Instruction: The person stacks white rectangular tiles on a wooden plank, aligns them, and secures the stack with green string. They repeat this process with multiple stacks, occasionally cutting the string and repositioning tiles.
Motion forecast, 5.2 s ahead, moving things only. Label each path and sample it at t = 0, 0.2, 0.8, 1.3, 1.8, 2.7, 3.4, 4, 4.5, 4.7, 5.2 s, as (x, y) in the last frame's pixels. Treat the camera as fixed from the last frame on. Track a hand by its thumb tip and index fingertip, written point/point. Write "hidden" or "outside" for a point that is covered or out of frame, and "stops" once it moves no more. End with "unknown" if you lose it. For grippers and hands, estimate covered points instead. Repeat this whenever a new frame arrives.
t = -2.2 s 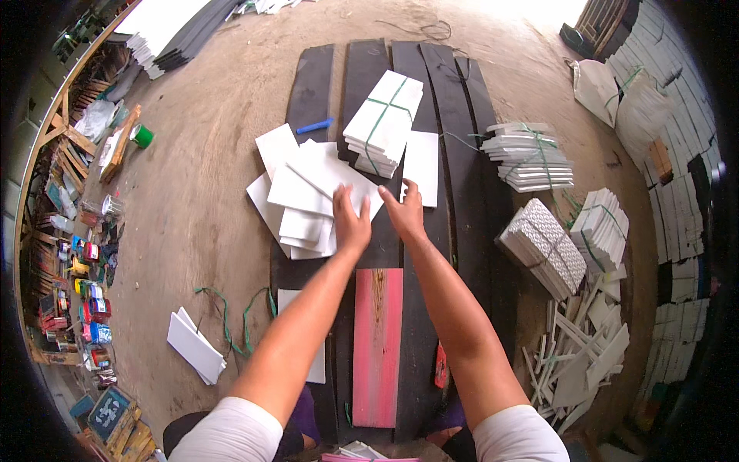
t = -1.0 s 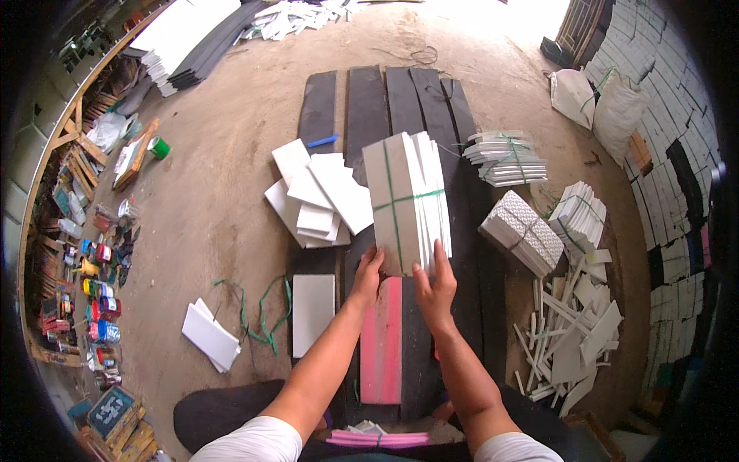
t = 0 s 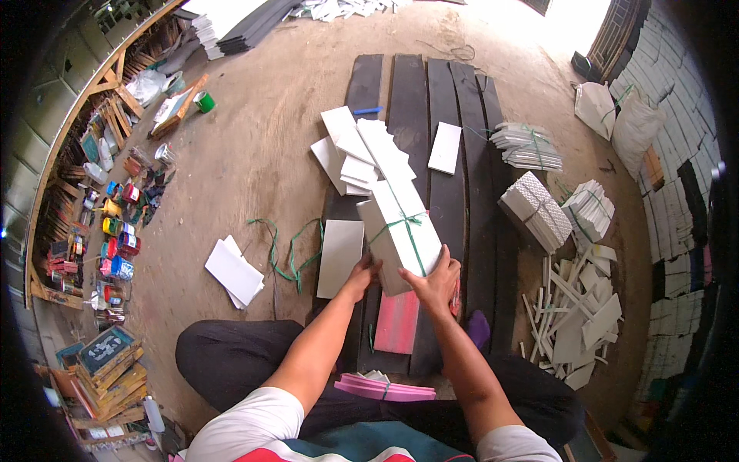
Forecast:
stack of white tiles: (400, 234) (408, 243) (406, 253) (413, 254) (416, 253) (405, 261) stops
green string: (406, 219) (409, 234) (406, 235) (409, 237) (408, 239) (401, 241) (401, 243) (406, 245) (392, 269) (371, 276) (371, 269)
red utility knife: (456, 297) (456, 297) (456, 297) (454, 283) (455, 282) (406, 257) (409, 255) (412, 256) (439, 263) (455, 274) (446, 300)
left hand: (381, 258)/(378, 250) (391, 255)/(389, 248) (397, 275)/(387, 258) (404, 250)/(400, 233) (407, 242)/(391, 232) (397, 244)/(394, 243) (396, 247)/(395, 244) (401, 250)/(401, 248) (385, 247)/(382, 246) (354, 259)/(354, 258) (361, 253)/(362, 253)
right hand: (402, 272)/(449, 247) (402, 285)/(438, 265) (433, 275)/(435, 271) (441, 300)/(458, 294) (448, 294)/(460, 291) (409, 275)/(411, 251) (420, 269)/(412, 248) (422, 271)/(415, 250) (438, 273)/(444, 260) (449, 282)/(454, 280) (390, 275)/(398, 251)

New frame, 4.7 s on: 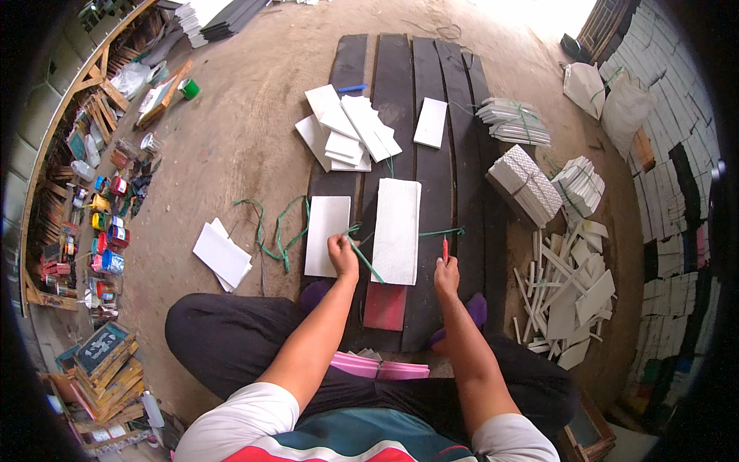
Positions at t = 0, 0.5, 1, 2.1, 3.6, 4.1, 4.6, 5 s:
stack of white tiles: (397, 231) (394, 228) (390, 232) (393, 221) (393, 219) (386, 223) (400, 220) (388, 211)
green string: (361, 253) (361, 245) (329, 236) (512, 197) (365, 210) (389, 114) (512, 232) (564, 280)
red utility knife: (446, 249) (439, 277) stops
long white tile: (398, 231) (392, 224) (400, 216) (385, 209) (397, 210) (388, 217) (397, 214) (381, 206)
left hand: (343, 235)/(343, 234) (350, 227)/(351, 227) (316, 204)/(320, 202) (394, 265)/(374, 230) (366, 244)/(347, 234) (384, 261)/(365, 238) (397, 261)/(372, 232) (394, 258)/(368, 220)
right hand: (440, 258)/(445, 256) (380, 250)/(387, 226) (388, 248)/(395, 221) (570, 195)/(556, 191) (353, 196)/(357, 210) (411, 93)/(398, 112) (547, 247)/(544, 246) (550, 272)/(553, 274)

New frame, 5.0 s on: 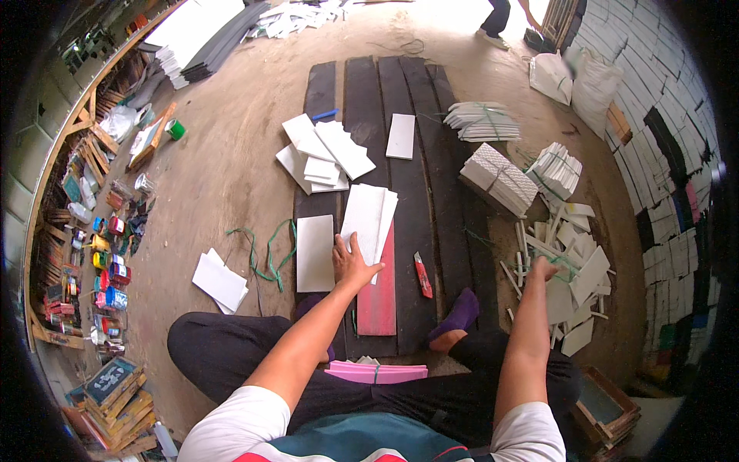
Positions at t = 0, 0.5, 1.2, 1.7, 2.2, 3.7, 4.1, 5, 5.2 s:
stack of white tiles: (368, 222) (344, 238) stops
green string: (554, 263) (521, 268) stops
wide white tile: (315, 253) (315, 253) (325, 254) (301, 226) (284, 200) (299, 205) (294, 205) (291, 205) (286, 209)
long white tile: (364, 219) (365, 207) (377, 227) (348, 219) (315, 197) (326, 201) (320, 195) (326, 199) (378, 198)
left hand: (380, 266)/(351, 233) (340, 236)/(369, 224) (330, 286)/(305, 269) (298, 247)/(298, 245) (288, 224)/(301, 214) (303, 235)/(323, 221) (320, 231)/(313, 213) (298, 230)/(297, 224) (288, 236)/(278, 232)
right hand: (540, 259)/(543, 260) (426, 217)/(431, 224) (384, 223)/(389, 222) (357, 217)/(366, 202) (327, 210)/(343, 179) (337, 201)/(366, 183) (342, 203)/(367, 172) (345, 226)/(362, 218) (389, 222)/(408, 211)

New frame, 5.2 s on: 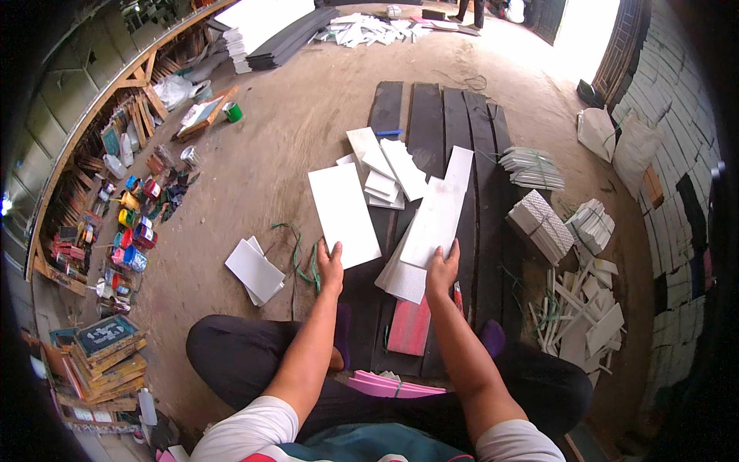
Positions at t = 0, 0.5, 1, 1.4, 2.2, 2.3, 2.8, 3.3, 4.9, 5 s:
stack of white tiles: (402, 273) (402, 273) (402, 273) (402, 273) (418, 247) (420, 247) (468, 216) (476, 218) (476, 230) (476, 230)
wide white tile: (344, 216) (354, 249) (348, 256) (332, 262) (332, 262) (332, 262) (332, 262) (332, 262) (349, 231) (347, 226)
long white tile: (432, 223) (429, 252) (426, 252) (427, 253) (422, 257) (423, 256) (473, 225) (482, 221) stops
left hand: (338, 242)/(327, 236) (343, 268)/(334, 259) (339, 274)/(329, 269) (330, 281)/(312, 279) (396, 264)/(391, 264) (399, 264)/(390, 262) (456, 239)/(443, 235) (462, 248)/(456, 241) (328, 268)/(328, 276) (334, 272)/(334, 279)
right hand: (439, 247)/(457, 240) (425, 280)/(446, 270) (425, 274)/(439, 265) (439, 265)/(443, 266) (425, 271)/(422, 267) (428, 271)/(422, 269) (482, 238)/(472, 242) (475, 239)/(502, 227) (372, 261)/(376, 255) (370, 255)/(375, 248)

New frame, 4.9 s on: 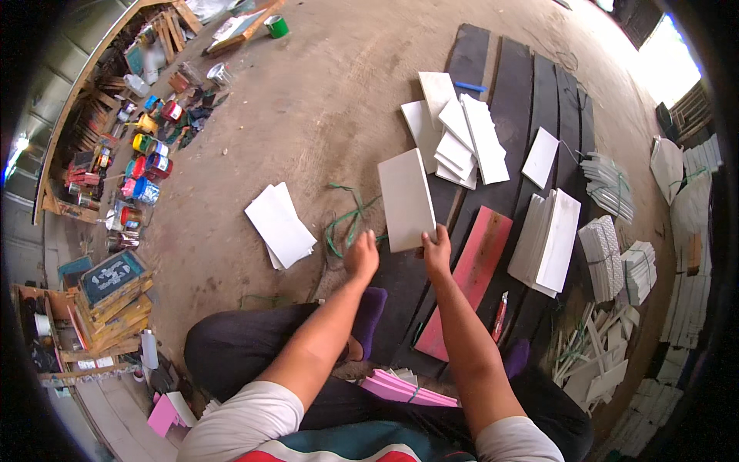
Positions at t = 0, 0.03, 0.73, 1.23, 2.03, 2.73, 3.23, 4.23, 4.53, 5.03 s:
wide white tile: (406, 200) (406, 195) (299, 221) stops
long white tile: (559, 240) (559, 240) (559, 240) (559, 240) (559, 240) (559, 240) (559, 240) (465, 276) stops
green string: (346, 222) (346, 223) (397, 237) (562, 250) (584, 352) (561, 331) (571, 336) stops
dark string: (330, 256) (343, 248) (420, 245) (545, 218) (486, 279) (438, 260) (383, 245) stops
left hand: (368, 231)/(365, 239) (373, 236)/(371, 243) (407, 241)/(401, 246) (394, 148)/(383, 158) (385, 215)/(374, 212) (346, 205)/(336, 200) (374, 218)/(368, 197) (414, 263)/(414, 260) (416, 270)/(414, 265) (446, 268)/(444, 255)
right hand: (420, 233)/(427, 226) (421, 226)/(427, 219) (432, 241)/(438, 241) (640, 275)/(644, 276) (626, 343)/(631, 345) (569, 333)/(570, 334) (556, 283)/(578, 278) (431, 311)/(462, 293) (425, 311)/(458, 294) (519, 268)/(556, 259)

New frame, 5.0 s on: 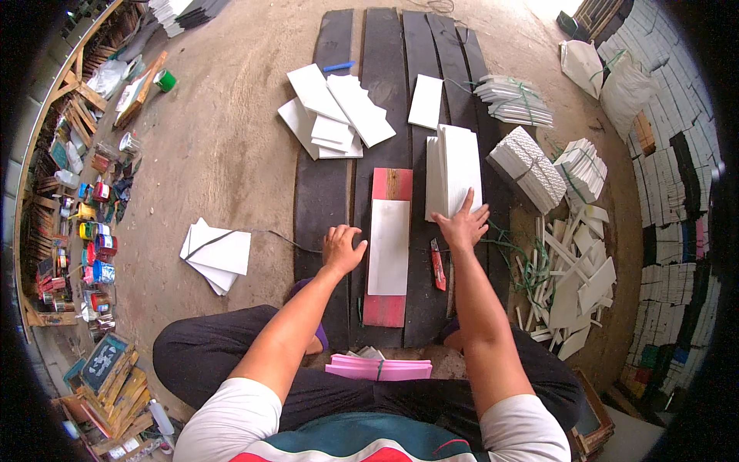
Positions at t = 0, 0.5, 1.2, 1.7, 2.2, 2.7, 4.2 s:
long white tile: (462, 169) (391, 216) (388, 253) (387, 247) (389, 247) (387, 247) (392, 289)
long white tile: hidden (458, 172) (458, 172) (458, 172) (458, 172) (458, 172) (376, 226)
left hand: (363, 243)/(357, 232) (386, 227)/(382, 218) (379, 264)/(368, 251) (376, 259)/(367, 245) (379, 260)/(368, 246) (378, 258)/(366, 244) (370, 229)/(372, 226)
right hand: (437, 215)/(471, 190) (400, 267)/(402, 247) (402, 257)/(410, 247) (399, 255)/(408, 246) (402, 254)/(410, 244) (402, 250)/(416, 238) (401, 242)/(396, 238)

